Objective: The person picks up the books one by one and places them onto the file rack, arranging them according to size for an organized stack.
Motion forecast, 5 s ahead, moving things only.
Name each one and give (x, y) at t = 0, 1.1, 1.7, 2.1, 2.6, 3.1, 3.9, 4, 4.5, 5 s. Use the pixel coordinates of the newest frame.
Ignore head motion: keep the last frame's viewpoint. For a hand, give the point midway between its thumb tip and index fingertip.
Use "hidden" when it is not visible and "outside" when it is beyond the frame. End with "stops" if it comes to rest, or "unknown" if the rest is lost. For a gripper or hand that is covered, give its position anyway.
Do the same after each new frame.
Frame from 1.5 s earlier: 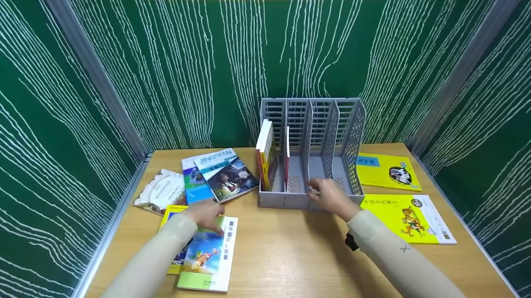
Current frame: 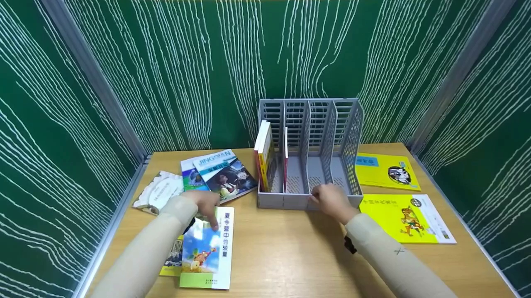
green and white book with sky picture: (207, 247) (237, 215) (255, 178) (262, 167) (276, 163) (285, 165) (299, 138) (301, 134) (308, 136) (298, 143)
left hand: (230, 217) (243, 198) (249, 169) (252, 158) (260, 157) (270, 158) (268, 160) (269, 163) (274, 181) (276, 192)
right hand: (321, 196) (321, 195) (317, 161) (299, 169) (287, 179) (292, 171) (318, 146) (321, 142) (316, 144) (305, 152)

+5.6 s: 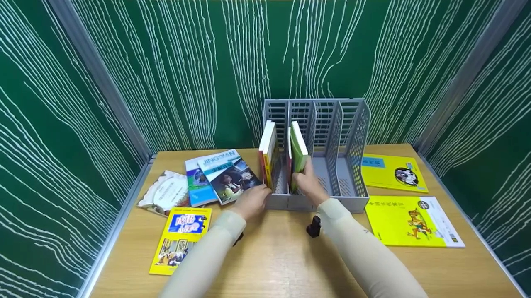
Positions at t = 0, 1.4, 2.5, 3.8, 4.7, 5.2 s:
yellow book with blue title panel: (181, 240) (181, 240) (183, 241) (189, 237) (234, 206) (271, 176)
left hand: (279, 195) (254, 188) (196, 215) (204, 203) (237, 182) (263, 162)
right hand: (307, 165) (304, 176) (328, 195) (326, 198) (325, 180) (321, 159)

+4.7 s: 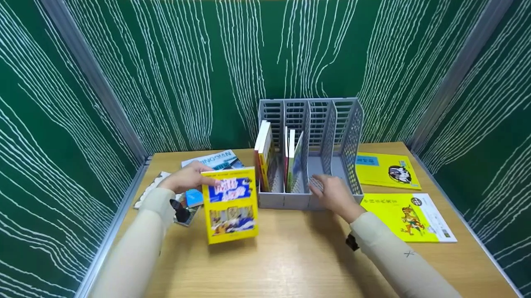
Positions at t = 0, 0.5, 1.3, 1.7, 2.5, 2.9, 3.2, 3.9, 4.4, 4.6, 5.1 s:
yellow book with blue title panel: (230, 204) (265, 173) (290, 156) (296, 160) (306, 139) (298, 139) (296, 140) (293, 151) (292, 157) stops
left hand: (234, 181) (259, 161) (277, 155) (280, 156) (281, 169) (279, 185) (278, 190) (278, 195) (278, 195) (279, 193) (252, 177)
right hand: (320, 178) (316, 157) (296, 173) (304, 167) (321, 151) (308, 152) (304, 150) (303, 162) (299, 168) (299, 172) (302, 172)

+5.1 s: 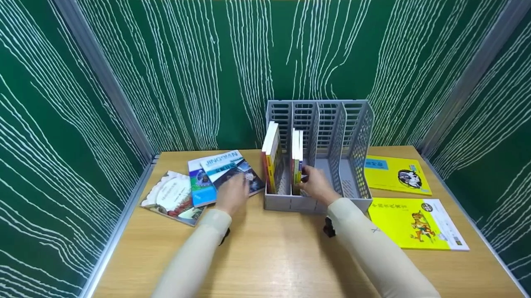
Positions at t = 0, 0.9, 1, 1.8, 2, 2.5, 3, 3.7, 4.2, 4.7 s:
teal and white JINGDIAN book: (231, 174) (232, 176) (232, 176) (233, 173) (236, 174) (233, 166) (229, 143) (247, 118) (292, 124) (325, 145)
left hand: (258, 179) (241, 200) (241, 201) (241, 189) (236, 184) (232, 178) (230, 165) (237, 150) (264, 159) (293, 174)
right hand: (309, 175) (327, 184) (328, 188) (329, 201) (329, 200) (327, 199) (333, 184) (330, 157) (322, 150) (336, 147)

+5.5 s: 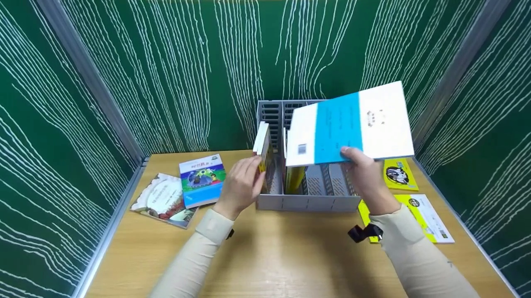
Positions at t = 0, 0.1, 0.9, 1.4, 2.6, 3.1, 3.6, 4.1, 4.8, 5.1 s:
teal and white JINGDIAN book: (347, 127) (354, 125) (343, 135) (329, 142) (313, 150) (313, 152) (316, 151) (324, 154) stops
left hand: (275, 165) (273, 167) (278, 195) (273, 196) (273, 197) (274, 196) (274, 193) (243, 186) (204, 190) (204, 195)
right hand: (362, 135) (368, 134) (355, 148) (337, 152) (320, 157) (319, 159) (322, 159) (338, 166) (335, 189) (334, 195)

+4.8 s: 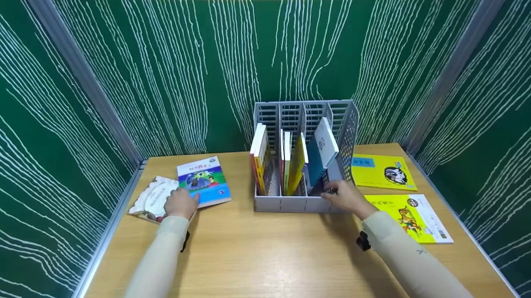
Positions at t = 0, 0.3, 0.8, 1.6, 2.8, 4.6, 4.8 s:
blue and white illustrated book: (203, 182) (203, 181) (203, 181) (205, 180) (208, 152) (315, 153) (319, 151)
left hand: (202, 193) (202, 198) (202, 196) (205, 192) (212, 172) (291, 180) (293, 178)
right hand: (333, 190) (332, 196) (333, 199) (333, 198) (346, 176) (326, 156) (331, 158)

